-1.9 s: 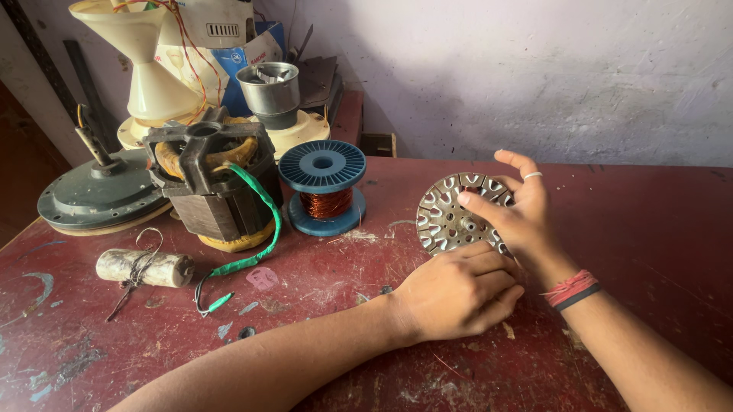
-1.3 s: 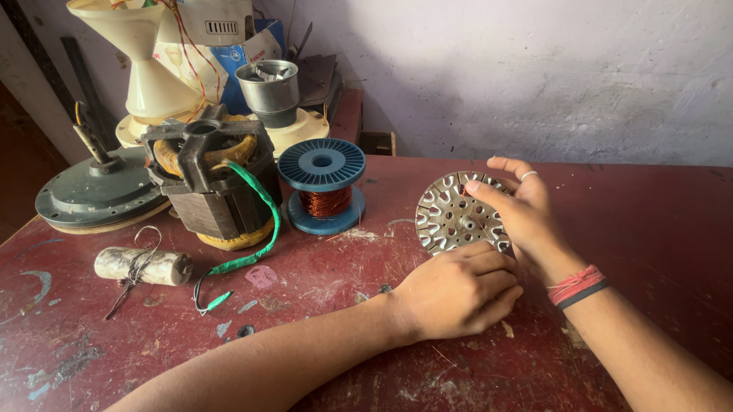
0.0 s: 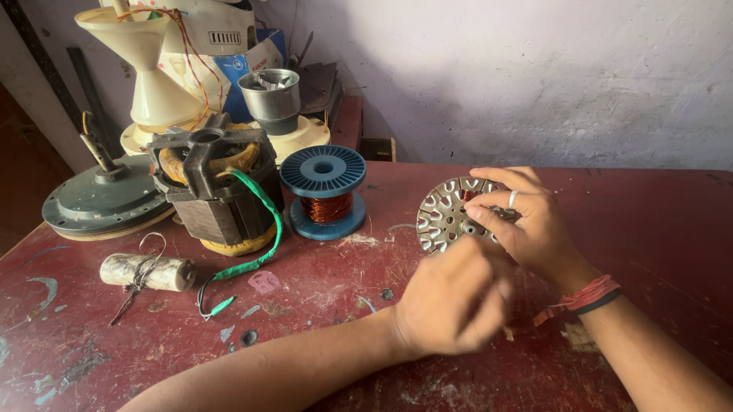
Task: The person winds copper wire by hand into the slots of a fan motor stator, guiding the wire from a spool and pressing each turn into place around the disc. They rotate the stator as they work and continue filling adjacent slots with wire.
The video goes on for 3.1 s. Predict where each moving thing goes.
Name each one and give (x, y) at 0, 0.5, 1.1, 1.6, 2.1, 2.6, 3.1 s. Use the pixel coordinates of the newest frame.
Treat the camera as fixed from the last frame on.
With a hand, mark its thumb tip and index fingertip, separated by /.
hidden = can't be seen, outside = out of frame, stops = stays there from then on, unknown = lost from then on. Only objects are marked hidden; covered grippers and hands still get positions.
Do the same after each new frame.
round slotted metal stator: (464, 222) (470, 225) (469, 224) (471, 224) (471, 224) (476, 225) (480, 224)
thin copper wire strand: (490, 341) (482, 318) (498, 298) (499, 297) (492, 280) (498, 280) (485, 307)
left hand: (501, 288)/(498, 277) (470, 228)/(471, 214) (465, 220)/(464, 207) (463, 220)/(461, 210) (453, 213)/(445, 221) (461, 221)/(451, 228) (481, 247)/(469, 247)
right hand: (475, 213)/(473, 204) (489, 195)/(481, 189) (483, 197)/(487, 179) (478, 197)/(480, 172) (473, 203)/(476, 173) (475, 196)/(476, 183) (492, 195)/(486, 190)

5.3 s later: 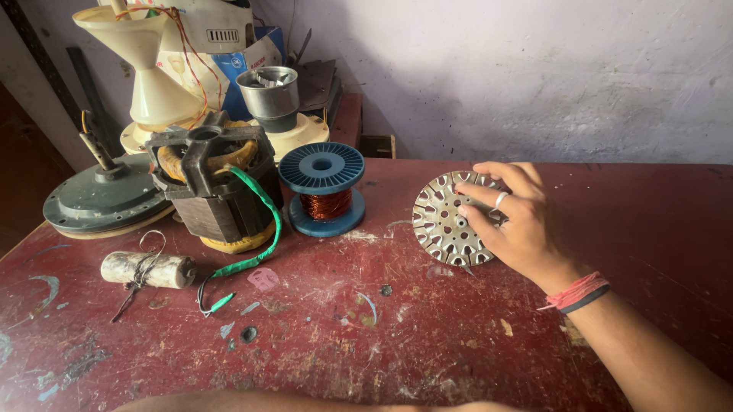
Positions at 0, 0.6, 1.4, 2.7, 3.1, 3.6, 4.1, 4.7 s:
left hand: outside (438, 200)/(437, 174) (446, 221)/(441, 167) (454, 233)/(443, 170) (447, 230)/(443, 168) (452, 234)/(442, 171) (446, 234)/(437, 172) (438, 204)/(434, 166)
right hand: (465, 208)/(463, 187) (463, 206)/(461, 197) (413, 269)/(415, 275) (465, 208)/(468, 207) (452, 218)/(469, 236) (389, 374)/(402, 371) (460, 210)/(449, 206) (470, 208)/(456, 200)

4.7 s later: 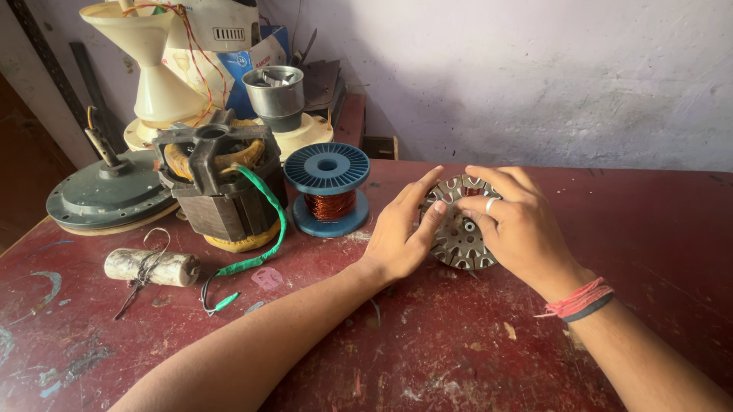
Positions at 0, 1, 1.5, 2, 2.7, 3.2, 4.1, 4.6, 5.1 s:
round slotted metal stator: (468, 222) (459, 233) (473, 236) (477, 238) (467, 234) (469, 237) (466, 234) (459, 233) (451, 231)
thin copper wire strand: hidden (447, 343) (528, 276) (521, 288) (514, 286) (536, 278) (522, 256) (475, 197) (429, 300)
left hand: (442, 206)/(438, 168) (455, 219)/(442, 198) (468, 230)/(458, 202) (467, 234)/(463, 206) (452, 221)/(450, 196) (464, 231)/(455, 203) (468, 229)/(454, 196) (448, 226)/(452, 210) (437, 222)/(452, 216)
right hand: (473, 211)/(459, 203) (489, 237)/(479, 243) (490, 201)/(486, 189) (493, 196)/(492, 187) (497, 195)/(495, 189) (504, 201)/(499, 196) (493, 193)/(489, 185) (491, 192)/(483, 187) (478, 210)/(479, 206)

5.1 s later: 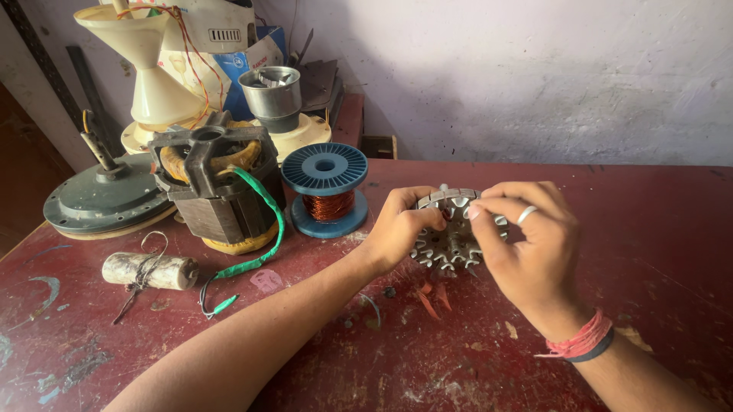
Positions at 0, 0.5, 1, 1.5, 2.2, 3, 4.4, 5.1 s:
round slotted metal stator: (451, 230) (442, 220) (438, 219) (437, 219) (442, 220) (442, 217) (450, 228) (460, 231)
thin copper wire strand: (429, 300) (397, 269) hidden hidden (416, 293) (390, 309) (346, 226) (394, 168)
left hand: (437, 221)/(451, 215) (417, 206)/(435, 193) (425, 186)/(434, 193) (420, 186)/(432, 191) (424, 186)/(432, 179) (441, 191)/(432, 178) (443, 201)/(449, 183) (461, 224)/(465, 194)
right hand: (477, 209)/(479, 205) (449, 241)/(451, 239) (424, 325)/(419, 337) (484, 222)/(474, 229) (453, 218)/(442, 208) (408, 279)/(410, 282) (453, 230)/(449, 220) (501, 195)/(496, 192)

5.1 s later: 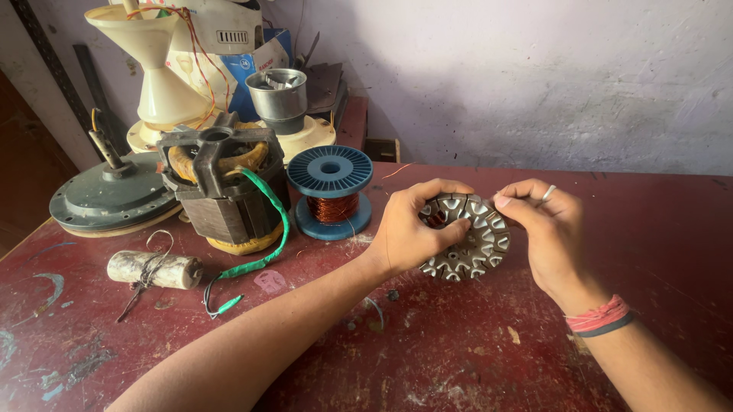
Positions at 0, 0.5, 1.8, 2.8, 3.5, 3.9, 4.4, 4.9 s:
thin copper wire strand: (397, 172) hidden (416, 200) (400, 234) hidden hidden hidden hidden
left hand: (464, 228)/(468, 199) (473, 235)/(477, 197) (447, 199)/(474, 189) (435, 223)/(447, 230) (458, 252)/(464, 255) (459, 259)/(451, 267) (458, 264)/(450, 268) (464, 274)/(455, 277)
right hand: (504, 201)/(499, 197) (503, 205)/(494, 200) (495, 212)/(483, 200) (506, 199)/(495, 195) (495, 200)/(492, 191) (494, 212)/(503, 182) (497, 218)/(507, 184) (491, 214)/(503, 191)

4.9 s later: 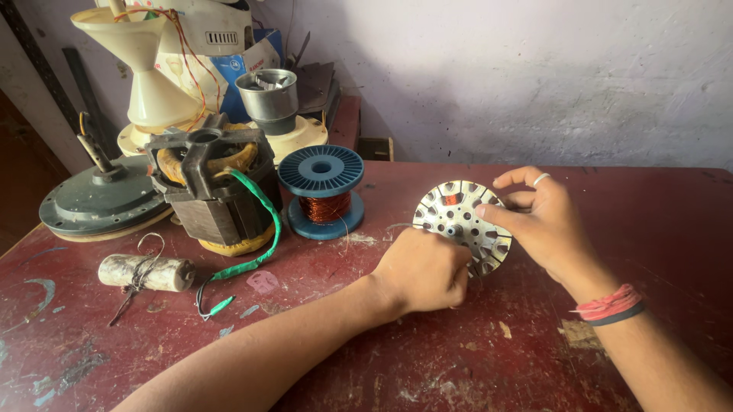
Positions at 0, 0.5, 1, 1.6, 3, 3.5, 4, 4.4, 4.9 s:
thin copper wire strand: hidden hidden (476, 223) (486, 211) (498, 202) (461, 218) (426, 234) (398, 246) (397, 258)
left hand: (458, 271)/(449, 274) (473, 303)/(457, 294) (457, 277)/(466, 266) (462, 260)/(476, 202) (462, 252)/(461, 185) (458, 226)/(454, 198) (445, 218)/(433, 218) (448, 215)/(433, 226) (452, 224)/(436, 239)
right hand: (483, 210)/(495, 187) (497, 203)/(496, 186) (482, 233)/(473, 212) (499, 213)/(488, 214) (507, 193)/(500, 202) (513, 198)/(502, 203) (499, 212)/(488, 210) (505, 187)/(500, 187) (479, 208)/(482, 190)

